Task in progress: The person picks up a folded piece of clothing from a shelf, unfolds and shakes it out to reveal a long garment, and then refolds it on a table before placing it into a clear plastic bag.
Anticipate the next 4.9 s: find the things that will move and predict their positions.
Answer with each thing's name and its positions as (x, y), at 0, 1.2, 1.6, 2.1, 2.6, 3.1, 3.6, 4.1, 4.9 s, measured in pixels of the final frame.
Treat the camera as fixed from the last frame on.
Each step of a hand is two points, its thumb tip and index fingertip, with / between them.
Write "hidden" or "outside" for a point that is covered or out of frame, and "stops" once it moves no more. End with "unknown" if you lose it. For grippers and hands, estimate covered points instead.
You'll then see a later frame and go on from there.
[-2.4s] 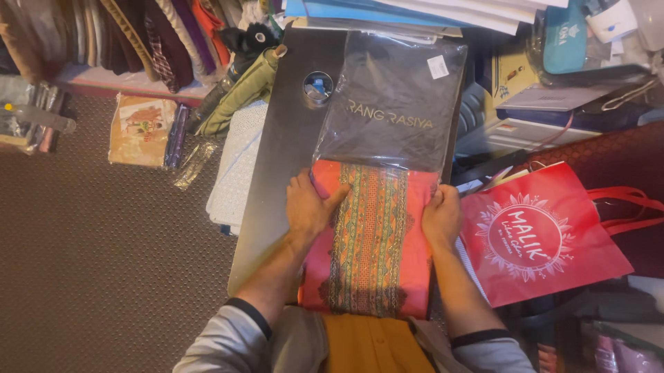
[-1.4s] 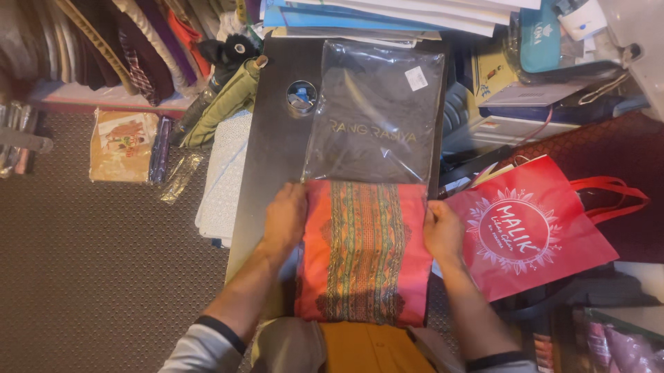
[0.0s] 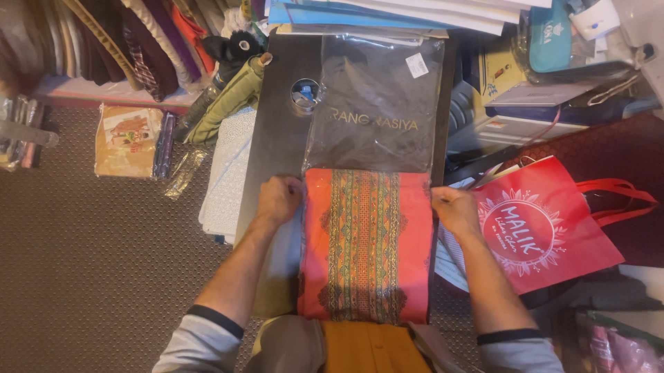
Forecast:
folded coral-red patterned garment: (365, 246) (366, 248) (366, 246) (368, 250) (368, 253) (370, 256) (370, 264) (367, 252) (368, 252)
clear plastic bag with Rang Rasiya lettering: (373, 116) (366, 124) (366, 121) (372, 127) (372, 145) (376, 168) (377, 169) (379, 159) (377, 161)
left hand: (297, 191)/(304, 186) (301, 211)/(302, 205) (296, 202)/(300, 195) (300, 214)/(310, 209) (300, 227)/(298, 222) (299, 253)/(302, 245) (403, 264)/(389, 227) (423, 248)/(426, 246) (305, 237)/(306, 234)
right hand: (428, 199)/(426, 192) (444, 203)/(440, 190) (426, 206)/(428, 195) (430, 211)/(419, 203) (425, 242)/(421, 226) (432, 268)/(422, 252) (432, 237)/(433, 233) (424, 228)/(429, 226) (429, 243)/(431, 233)

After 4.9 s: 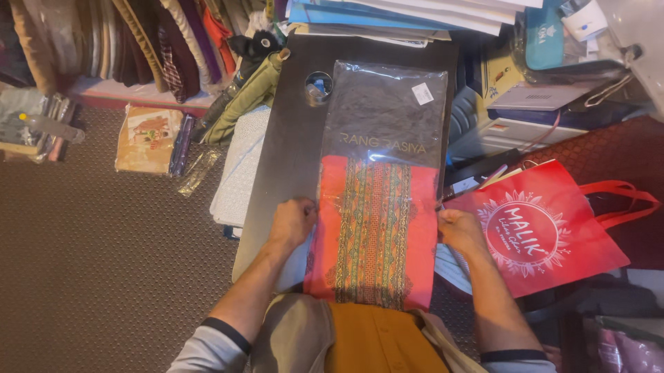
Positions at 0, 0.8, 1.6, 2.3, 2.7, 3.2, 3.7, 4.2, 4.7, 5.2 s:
folded coral-red patterned garment: (373, 232) (378, 207) (381, 186) (375, 216) (382, 166) (380, 170) (380, 170) (379, 186) stops
clear plastic bag with Rang Rasiya lettering: (384, 140) (386, 146) (382, 148) (378, 184) (379, 178) (375, 179) (382, 179) stops
left hand: (314, 212)/(315, 211) (315, 207)/(321, 205) (340, 194)/(344, 191) (330, 226)/(330, 230) (369, 260)/(371, 259) (289, 239)/(286, 231) (324, 267)/(338, 244) (323, 230)/(323, 230) (371, 278)/(378, 248) (332, 243)/(326, 211)
right hand: (432, 223)/(434, 215) (444, 216)/(441, 217) (378, 241)/(367, 215) (364, 280)/(348, 245) (371, 220)/(364, 182) (385, 270)/(383, 262) (404, 293)/(410, 253) (433, 256)/(428, 253) (428, 250)/(427, 251) (386, 270)/(409, 235)

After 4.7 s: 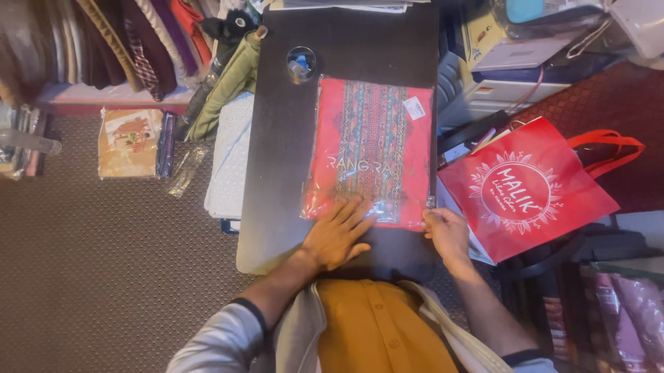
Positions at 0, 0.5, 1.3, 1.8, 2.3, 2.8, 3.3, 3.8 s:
folded coral-red patterned garment: (371, 154) (371, 152) (375, 112) (352, 167) (346, 155) (346, 155) (348, 173) (357, 141)
clear plastic bag with Rang Rasiya lettering: (371, 154) (371, 152) (375, 112) (352, 167) (346, 155) (346, 155) (348, 173) (357, 141)
left hand: (372, 246)/(376, 215) (330, 217)/(320, 186) (345, 101)/(368, 103) (292, 182)/(275, 163) (370, 173)/(375, 141) (336, 142)/(320, 106) (293, 156)/(286, 151) (265, 146)/(263, 122)
right hand: (426, 214)/(424, 215) (386, 237)/(405, 201) (417, 184)/(420, 181) (420, 216)/(428, 220) (343, 172)/(356, 132) (372, 160)/(388, 128) (406, 181)/(410, 167) (453, 157)/(451, 150)

